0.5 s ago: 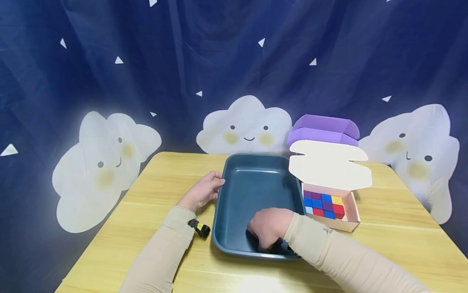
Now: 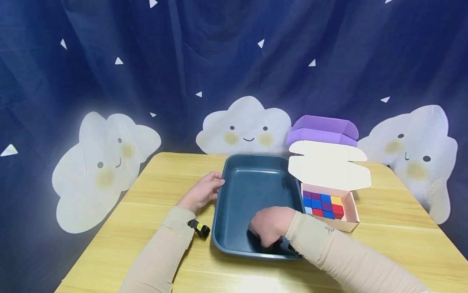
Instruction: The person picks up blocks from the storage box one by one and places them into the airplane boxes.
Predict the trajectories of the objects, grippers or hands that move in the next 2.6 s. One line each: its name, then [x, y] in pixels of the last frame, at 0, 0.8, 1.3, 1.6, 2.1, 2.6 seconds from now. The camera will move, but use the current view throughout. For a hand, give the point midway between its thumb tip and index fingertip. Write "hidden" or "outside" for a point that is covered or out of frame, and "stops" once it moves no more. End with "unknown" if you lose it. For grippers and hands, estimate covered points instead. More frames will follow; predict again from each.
yellow cube block: hidden [295, 210] [333, 209] [338, 212] hidden hidden
right hand: [264, 242] [297, 215] [330, 210] [337, 213] [338, 216] unknown

